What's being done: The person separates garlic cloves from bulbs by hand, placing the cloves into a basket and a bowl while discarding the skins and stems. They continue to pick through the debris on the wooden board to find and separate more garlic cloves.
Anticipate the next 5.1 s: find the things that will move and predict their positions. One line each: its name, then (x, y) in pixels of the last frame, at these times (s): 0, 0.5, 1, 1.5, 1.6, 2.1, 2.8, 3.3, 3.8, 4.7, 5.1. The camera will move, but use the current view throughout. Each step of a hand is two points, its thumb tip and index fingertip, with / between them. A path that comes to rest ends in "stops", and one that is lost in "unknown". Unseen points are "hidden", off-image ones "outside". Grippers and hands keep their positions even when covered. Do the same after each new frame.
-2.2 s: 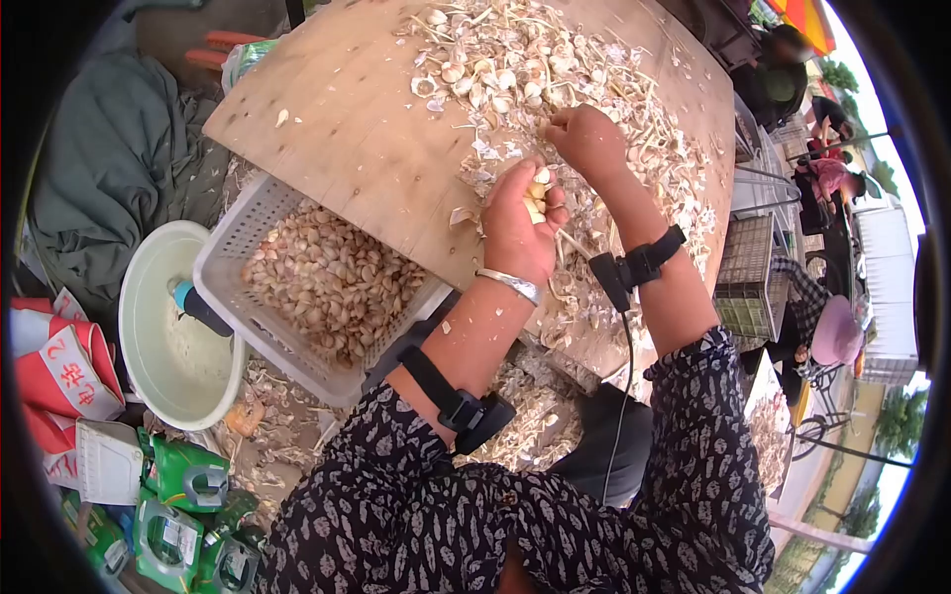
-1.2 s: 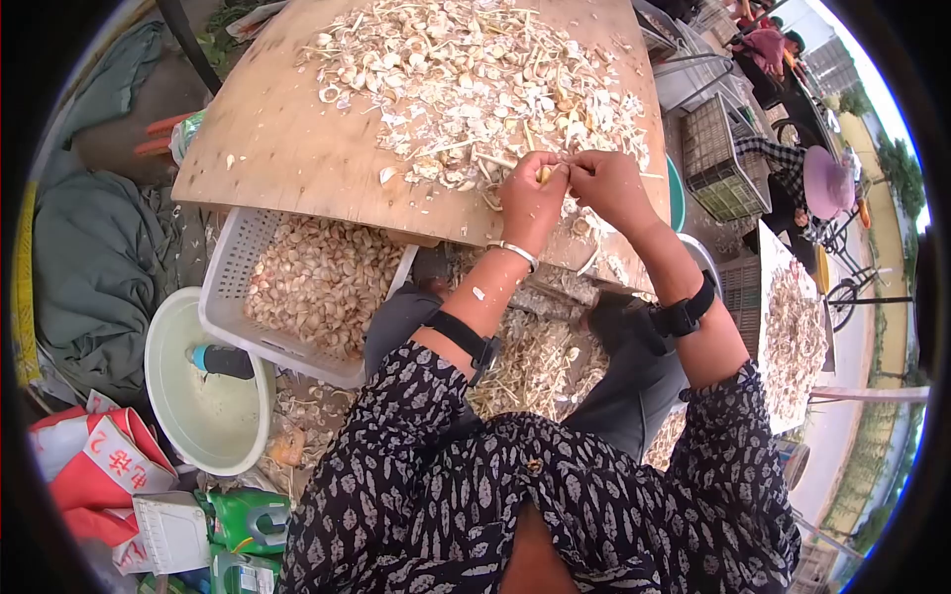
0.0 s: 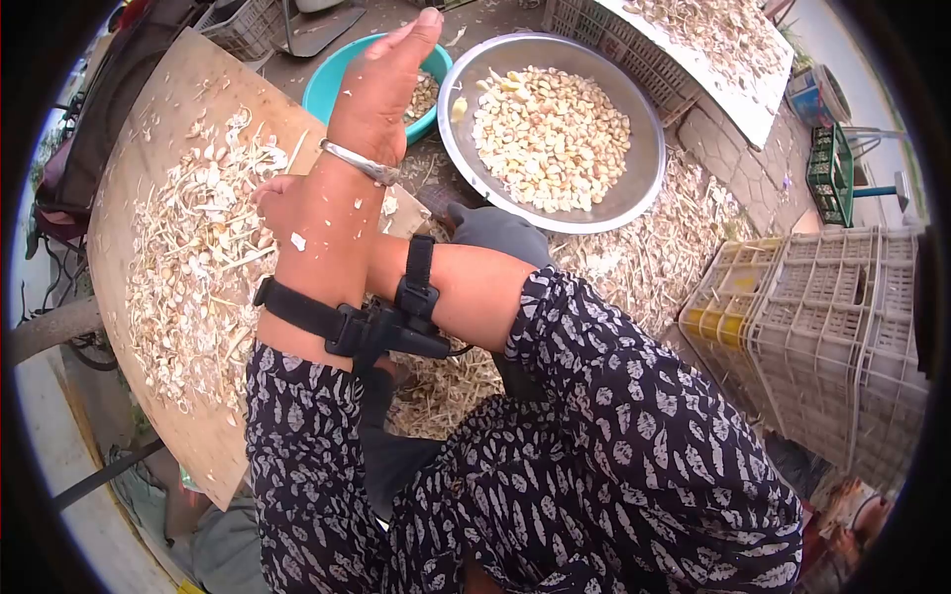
white papery garlic clove: hidden hidden hidden hidden hidden hidden (215, 349) (212, 383) hidden hidden hidden
left hand: (427, 27)/(427, 28) (273, 353)/(250, 341) (191, 363)/(185, 354) (185, 330)/(183, 331) (194, 338)/(192, 333) (219, 380)/(213, 376) (215, 353)/(211, 340) (218, 390)/(210, 377) (237, 252)/(239, 241) (247, 353)/(240, 340) (262, 266)/(261, 260)
right hand: (262, 201)/(253, 207) (267, 289)/(249, 277) (246, 337)/(234, 335) (198, 298)/(204, 299) (196, 311)/(201, 322) (221, 314)/(227, 330) (219, 343)/(239, 347) (248, 353)/(267, 360) (258, 209)/(256, 230) (284, 288)/(290, 313) (378, 84)/(378, 89)

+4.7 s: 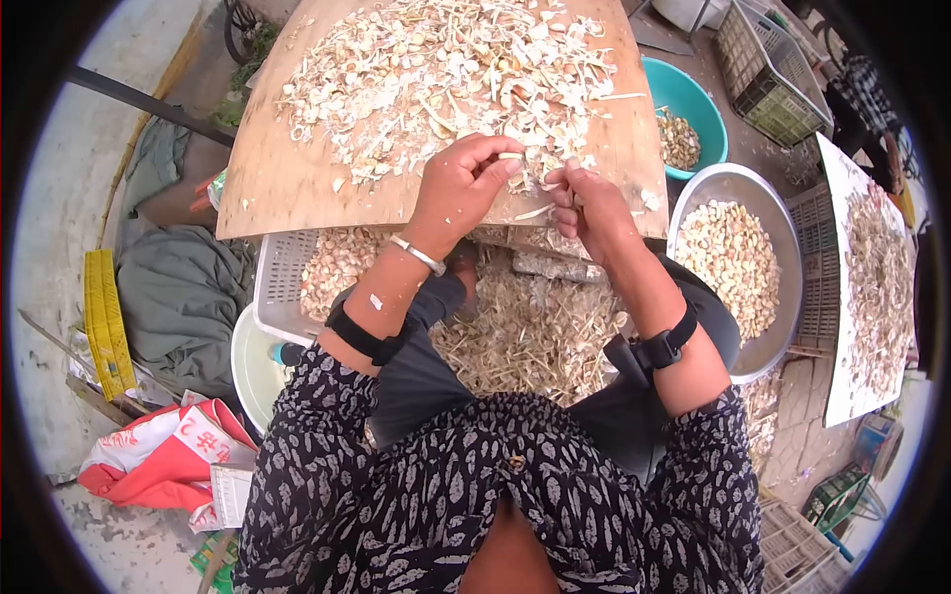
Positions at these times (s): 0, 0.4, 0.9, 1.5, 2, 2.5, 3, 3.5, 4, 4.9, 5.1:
yellowish garlic clove: hidden hidden hidden hidden hidden hidden (465, 58) (433, 70) (440, 98) hidden hidden
left hand: (505, 161)/(504, 146) (538, 129)/(540, 124) (492, 115)/(498, 105) (499, 220)/(508, 197) (431, 96)/(436, 93) (401, 111)/(411, 111) (376, 119)/(386, 117) (386, 107)/(399, 114) (419, 109)/(423, 123) (447, 206)/(455, 202) (309, 262)/(315, 253)
right hand: (573, 163)/(547, 180) (737, 146)/(730, 146) (554, 143)/(548, 119) (543, 145)/(539, 139) (709, 152)/(705, 148) (479, 61)/(472, 58) (478, 59)/(478, 56) (432, 68)/(434, 71) (456, 76)/(453, 81) (494, 204)/(498, 199) (496, 253)/(498, 245)

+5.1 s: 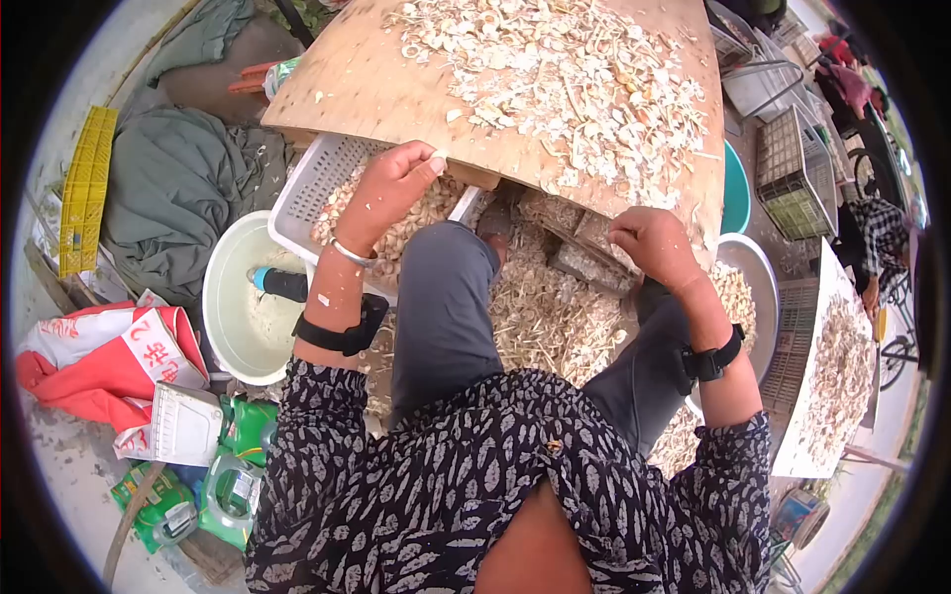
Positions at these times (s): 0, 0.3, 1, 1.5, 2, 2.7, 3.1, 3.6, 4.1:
left hand: (437, 174)/(438, 167) (447, 117)/(441, 104) (468, 237)/(486, 227) (430, 198)/(454, 177) (608, 129)/(604, 124) (666, 210)/(671, 197) (663, 264)/(670, 247) (512, 178)/(512, 163) (492, 132)/(491, 113)
right hand: (617, 238)/(616, 233) (577, 192)/(574, 187) (568, 240)/(534, 249) (578, 253)/(572, 250) (799, 275)/(789, 288) (677, 219)/(676, 222) (675, 252)/(654, 248) (596, 132)/(596, 117) (514, 109)/(517, 107)

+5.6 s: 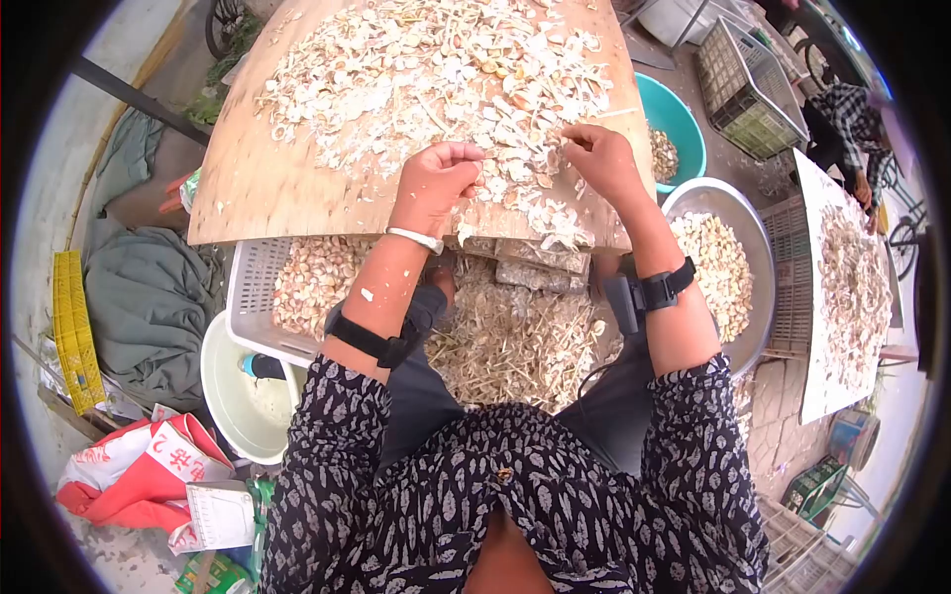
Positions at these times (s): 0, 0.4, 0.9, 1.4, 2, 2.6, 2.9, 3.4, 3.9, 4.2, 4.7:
plump garlic clove: hidden (543, 139) (521, 143) (479, 151) (487, 160) (539, 121) hidden hidden hidden hidden hidden
long white garlic clove: hidden hidden hidden hidden hidden hidden hidden hidden (500, 150) (313, 222) hidden
left hand: (474, 171)/(476, 158) (534, 145)/(529, 132) (500, 229)/(487, 219) (471, 166)/(457, 140) (475, 159)/(474, 160) (448, 143)/(471, 138) (438, 151)/(452, 155) (458, 123)/(464, 136) (443, 160)/(467, 168) (494, 204)/(508, 190) (661, 126)/(666, 133)
right hand: (569, 145)/(568, 146) (551, 139)/(534, 124) (526, 226)/(504, 213) (490, 146)/(470, 121) (489, 160)/(484, 148) (543, 125)/(536, 108) (502, 114)/(505, 106) (478, 141)/(481, 128) (505, 147)/(499, 146) (327, 235)/(317, 207) (727, 230)/(714, 213)

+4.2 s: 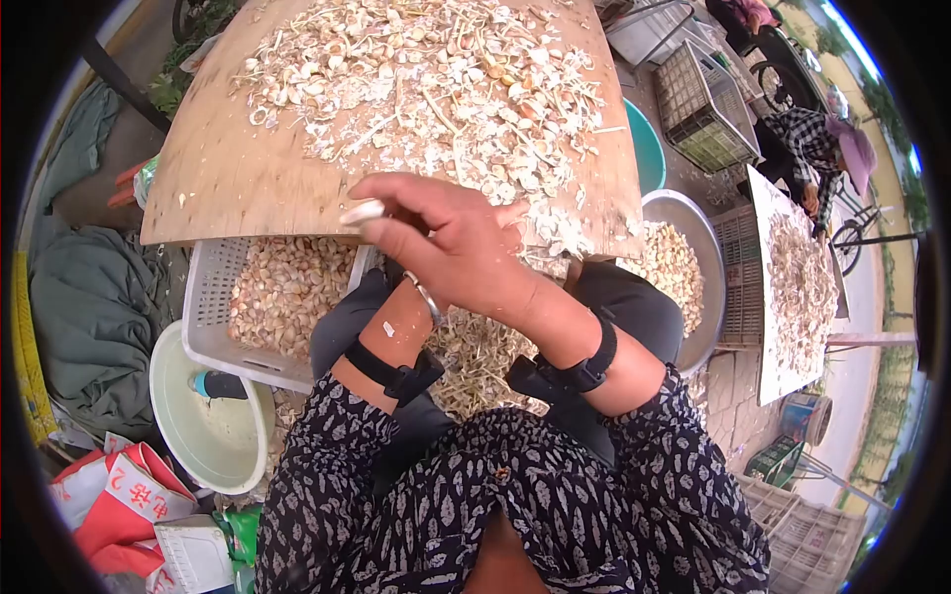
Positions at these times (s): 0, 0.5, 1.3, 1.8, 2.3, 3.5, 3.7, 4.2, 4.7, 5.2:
handful of unpeeled garlic cloves: hidden hidden hidden hidden hidden (462, 142) (468, 152) (457, 147) (425, 146) (422, 147)
garlic piece with white skin: hidden hidden hidden hidden hidden hidden hidden hidden (511, 105) (366, 340)
left hand: (531, 210)/(540, 197) (684, 155)/(680, 159) (592, 165)/(592, 160) (560, 123)/(566, 117) (671, 215)/(681, 184) (455, 116)/(463, 114) (458, 123)/(467, 123) (444, 124)/(457, 124) (410, 117)/(421, 118) (429, 122)/(444, 122)
right hand: (378, 230)/(368, 194) (739, 245)/(728, 231) (595, 154)/(587, 160) (631, 143)/(620, 135) (567, 151)/(564, 148) (530, 133)/(525, 123) (529, 145)/(531, 140) (539, 115)/(543, 108) (511, 106)/(509, 95) (383, 353)/(322, 299)

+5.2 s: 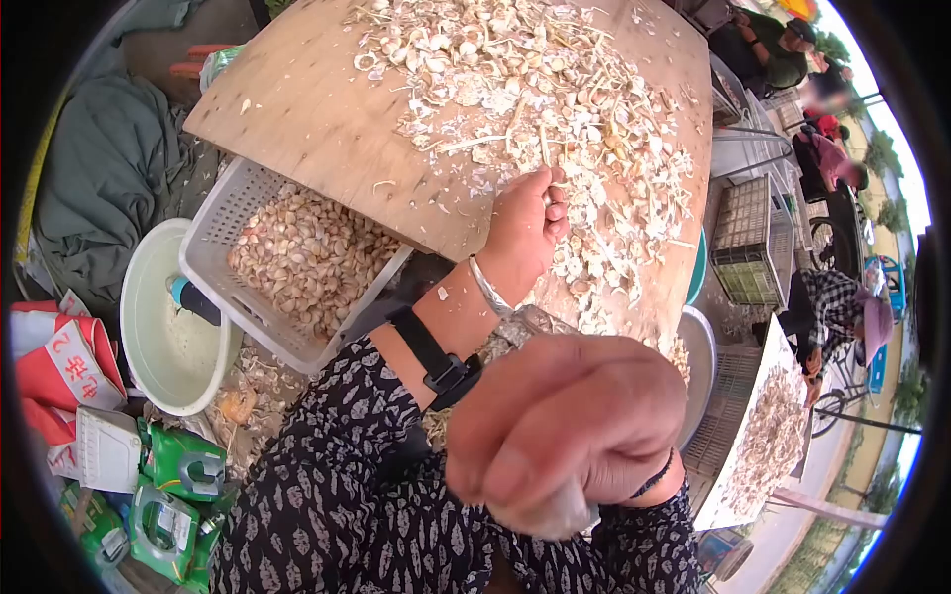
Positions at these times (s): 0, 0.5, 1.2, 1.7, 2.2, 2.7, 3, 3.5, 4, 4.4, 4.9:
handful of unpeeled garlic cloves: (526, 189) (524, 189) (421, 152) (449, 155) (488, 155) (480, 165) (491, 170) (516, 180) (505, 186) stops
left hand: (544, 168)/(558, 176) (519, 159)/(532, 169) (383, 120)/(419, 117) (429, 117)/(447, 118) (439, 120)/(486, 109) (458, 128)/(480, 126) (470, 136)/(485, 134) (501, 141)/(517, 143) (497, 149)/(509, 152) (491, 149)/(506, 148) (476, 139)/(500, 142)
right hand: (553, 518)/(502, 443) outside (471, 178)/(464, 132) (606, 233)/(604, 226) (563, 156)/(564, 153) (591, 147)/(595, 126) (604, 194)/(605, 183) (616, 145)/(602, 134) outside (600, 552)/(574, 573) (588, 139)/(584, 137)

